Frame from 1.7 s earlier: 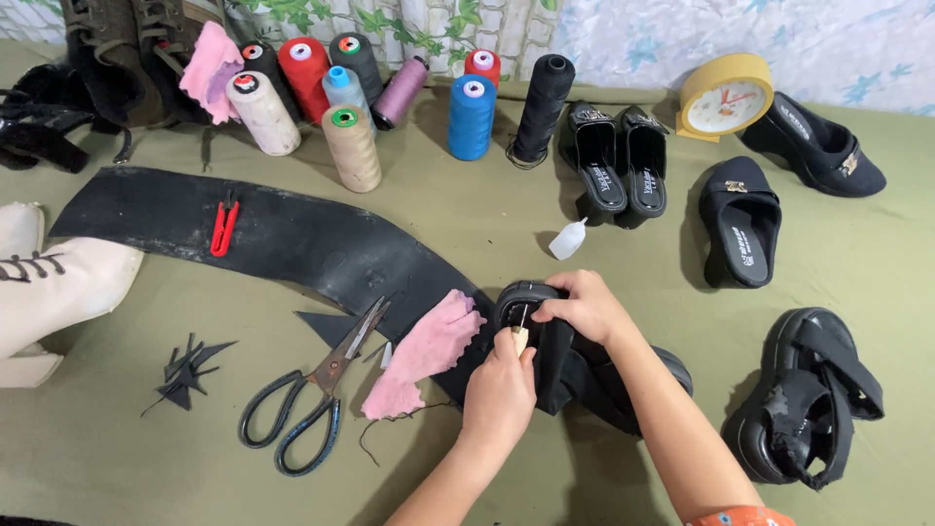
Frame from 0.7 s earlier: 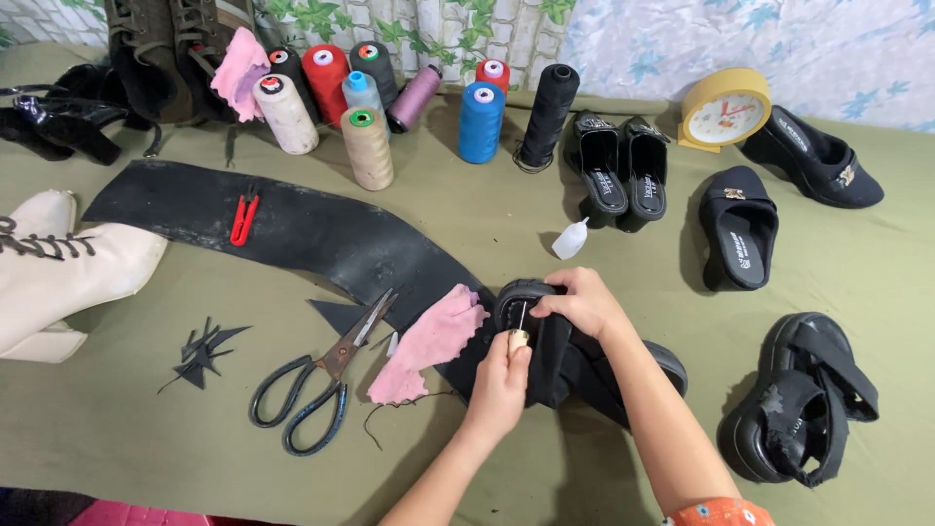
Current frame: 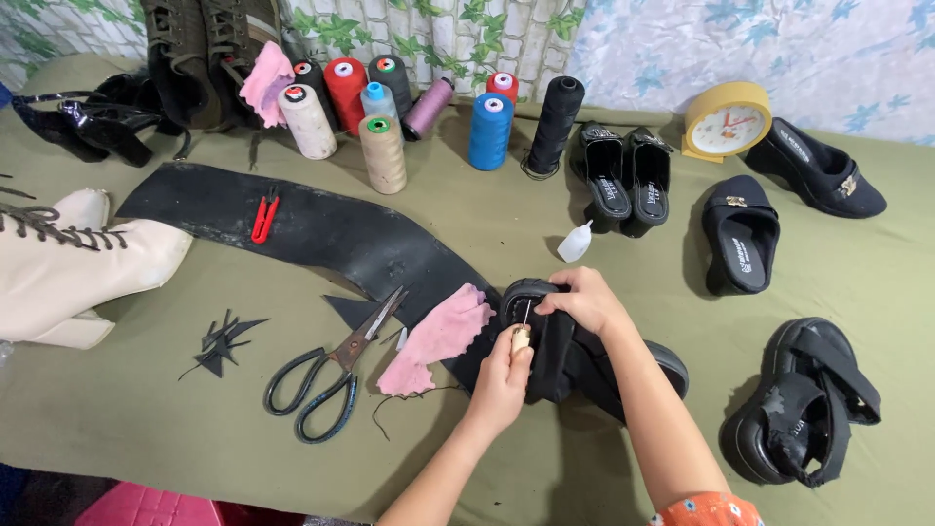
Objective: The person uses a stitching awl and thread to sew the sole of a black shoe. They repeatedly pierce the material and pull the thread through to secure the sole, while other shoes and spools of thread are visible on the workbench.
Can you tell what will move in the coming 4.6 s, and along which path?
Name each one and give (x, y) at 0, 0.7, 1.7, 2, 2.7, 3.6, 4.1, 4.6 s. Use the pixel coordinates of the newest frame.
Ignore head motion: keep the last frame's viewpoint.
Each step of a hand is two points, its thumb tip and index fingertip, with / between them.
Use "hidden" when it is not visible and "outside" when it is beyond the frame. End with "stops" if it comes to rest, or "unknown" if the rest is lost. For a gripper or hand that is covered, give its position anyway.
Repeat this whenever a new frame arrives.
wooden-handled stitching awl: (520, 338) (527, 341) (532, 384) (526, 350) (523, 318) (520, 321) (514, 321) (506, 345)
length of black thread: hidden hidden hidden (561, 295) (548, 284) (549, 282) (541, 287) (522, 298)
left hand: (524, 350)/(527, 330) (533, 357)/(512, 318) (538, 398)/(522, 357) (540, 362)/(526, 328) (533, 326)/(525, 296) (526, 331)/(516, 301) (524, 329)/(506, 293) (511, 350)/(484, 314)
right hand: (542, 309)/(558, 304) (539, 310)/(545, 307) (549, 314)/(561, 319) (565, 288)/(559, 284) (540, 293)/(538, 280) (553, 287)/(550, 285) (554, 288)/(535, 298) (527, 304)/(524, 298)

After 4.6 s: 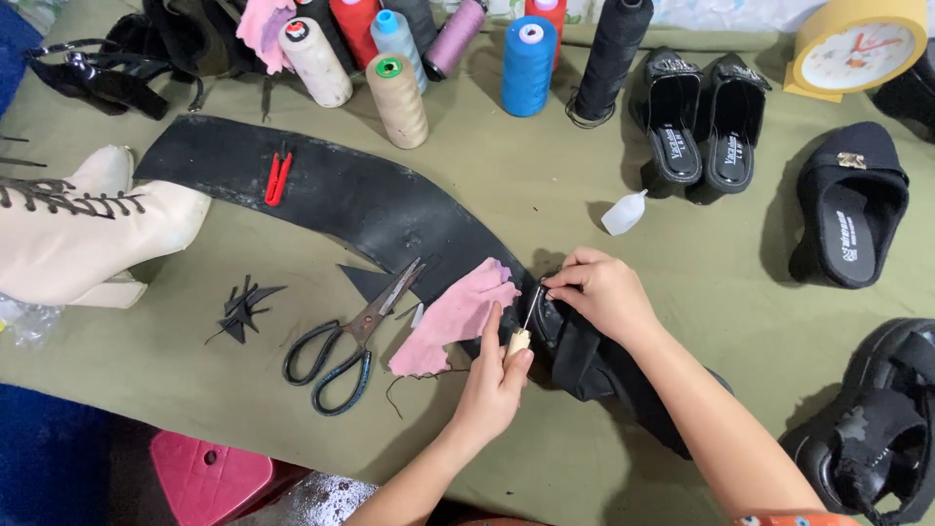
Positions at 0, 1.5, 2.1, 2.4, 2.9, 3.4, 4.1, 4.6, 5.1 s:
black cross-strap platform sandal: (614, 368) (614, 368) (614, 368) (614, 368) (609, 372) (619, 384) (648, 411) (634, 395) (651, 364)
wooden-handled stitching awl: (519, 342) (490, 360) (503, 318) (504, 315) (456, 312) (467, 333) stops
length of black thread: (544, 285) (589, 285) (551, 283) (554, 282) (563, 282) (563, 282) (618, 317) (638, 320) (602, 273)
left hand: (522, 352)/(498, 304) (477, 392)/(480, 350) (502, 347)/(499, 304) (499, 348)/(501, 304) (439, 345)/(445, 308) (553, 346)/(519, 294) (571, 357)/(564, 307) (567, 336)/(555, 293) (579, 329)/(571, 321)
right hand: (550, 292)/(547, 285) (647, 275)/(635, 295) (555, 302)/(554, 281) (553, 290)/(555, 286) (591, 283)/(591, 292) (583, 300)/(578, 297) (626, 319)/(615, 321) (711, 327)/(716, 349) (646, 258)/(644, 261)

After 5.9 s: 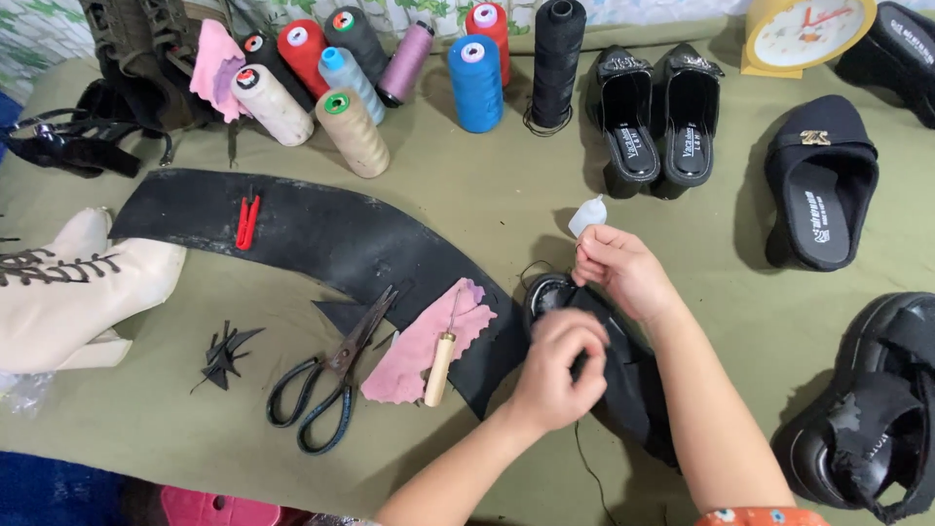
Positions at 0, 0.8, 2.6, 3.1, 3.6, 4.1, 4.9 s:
length of black thread: (555, 273) (627, 283) (802, 285) (734, 312) (737, 305) (731, 282) (746, 279)
left hand: (598, 354)/(592, 363) (587, 357)/(583, 361) (597, 340)/(592, 345) (516, 253)/(523, 252) (504, 295)/(501, 306) (536, 342)/(539, 343) (565, 265)/(579, 268)
right hand: (583, 239)/(580, 258) (750, 258)/(726, 260) outside (602, 250)/(615, 271) (614, 264)/(616, 283) (627, 242)/(609, 251) (650, 243)/(634, 248)

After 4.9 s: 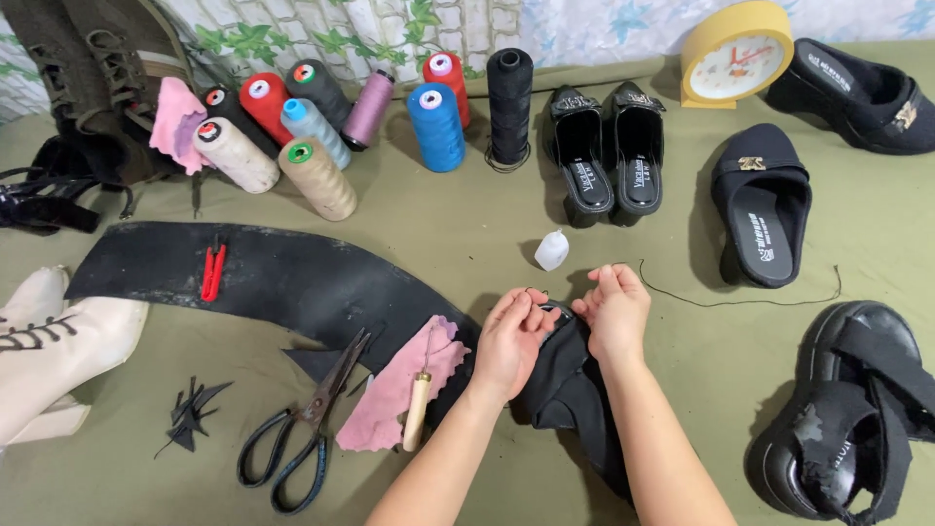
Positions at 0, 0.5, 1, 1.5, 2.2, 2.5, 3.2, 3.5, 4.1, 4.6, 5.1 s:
black cross-strap platform sandal: (581, 394) (581, 394) (581, 394) (581, 394) (581, 394) (581, 394) (579, 436) (561, 451) (557, 439) (568, 453) (590, 476)
length of black thread: (694, 302) (692, 300) (693, 297) (690, 298) (705, 298) (704, 305) (696, 325) (647, 331) (638, 321) (647, 318) (656, 324)
left hand: (525, 299)/(539, 301) (517, 303)/(534, 310) (511, 308)/(529, 320) (530, 309)/(547, 319) (546, 316)/(563, 318) (530, 309)/(549, 311) (471, 396)/(462, 420) (452, 405)/(444, 426) (451, 401)/(447, 430) (462, 420)/(474, 424) (537, 441)/(536, 400)
right hand: (606, 270)/(591, 277) (609, 267)/(593, 272) (609, 267)/(591, 271) (617, 272)/(599, 275) (648, 281)/(631, 277) (631, 270)/(617, 270) (594, 357)/(574, 321) (562, 383)/(539, 352) (538, 379)/(531, 369) (560, 396)/(544, 365) (571, 414)/(554, 411)

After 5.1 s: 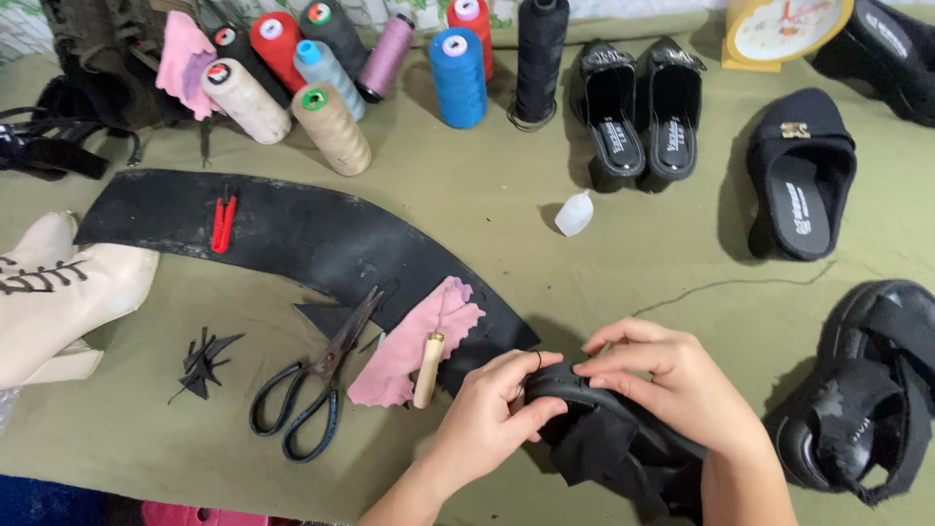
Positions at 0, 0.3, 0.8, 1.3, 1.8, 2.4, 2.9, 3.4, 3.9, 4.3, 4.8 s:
black cross-strap platform sandal: (611, 441) (619, 454) (623, 467) (617, 471) (615, 471) (614, 473) (620, 460) (623, 462) (632, 467) (637, 461) (652, 442)
length of black thread: (694, 291) (698, 295) (698, 307) (698, 311) (686, 314) (688, 313) (689, 312) (695, 309) (697, 316) (691, 319) (699, 310)
left hand: (560, 405)/(560, 364) (564, 420)/(563, 377) (581, 434)/(575, 385) (559, 434)/(578, 431) (542, 422)/(560, 426) (556, 425)/(556, 430) (576, 429)/(541, 402) (585, 428)/(561, 390) (595, 442)/(572, 401) (579, 440)/(559, 391) (585, 490)/(547, 509)
right hand: (596, 379)/(579, 376) (601, 379)/(603, 397) (615, 378)/(610, 387) (607, 391)/(600, 399) (597, 404)/(574, 374) (595, 424)/(564, 342) (601, 397)/(576, 379) (627, 388)/(632, 406) (646, 386)/(645, 406) (644, 389)/(665, 411) (670, 350)/(683, 370)

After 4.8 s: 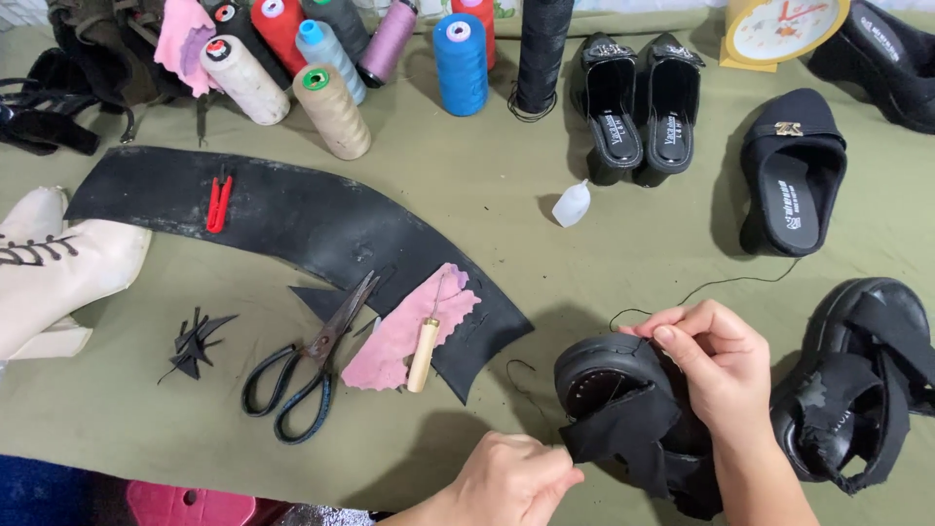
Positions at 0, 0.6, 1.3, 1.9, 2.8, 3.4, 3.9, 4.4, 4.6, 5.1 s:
black cross-strap platform sandal: (640, 424) (645, 430) (621, 431) (623, 451) (618, 440) (625, 437) (626, 421) (625, 391) (627, 394) (632, 398)
length of black thread: (690, 294) (695, 297) (726, 308) (731, 349) (748, 335) (768, 325) (761, 327) (756, 319) (762, 319) (766, 320)
left hand: (573, 468)/(535, 485) (557, 438)/(532, 454) (581, 410)/(568, 363) (584, 434)/(555, 387) (590, 431)/(520, 409) (592, 432)/(527, 408) (577, 412)/(523, 388) (524, 405)/(528, 386) (506, 405)/(529, 387) (540, 409)/(529, 346)
right hand: (661, 333)/(672, 352) (678, 337)/(685, 354) (646, 418)/(642, 393) (644, 430)/(643, 413) (644, 385)/(655, 395) (640, 383)/(617, 374) (630, 358)/(585, 354) (613, 345)/(620, 298) (620, 350)/(628, 301) (627, 350)/(632, 304)

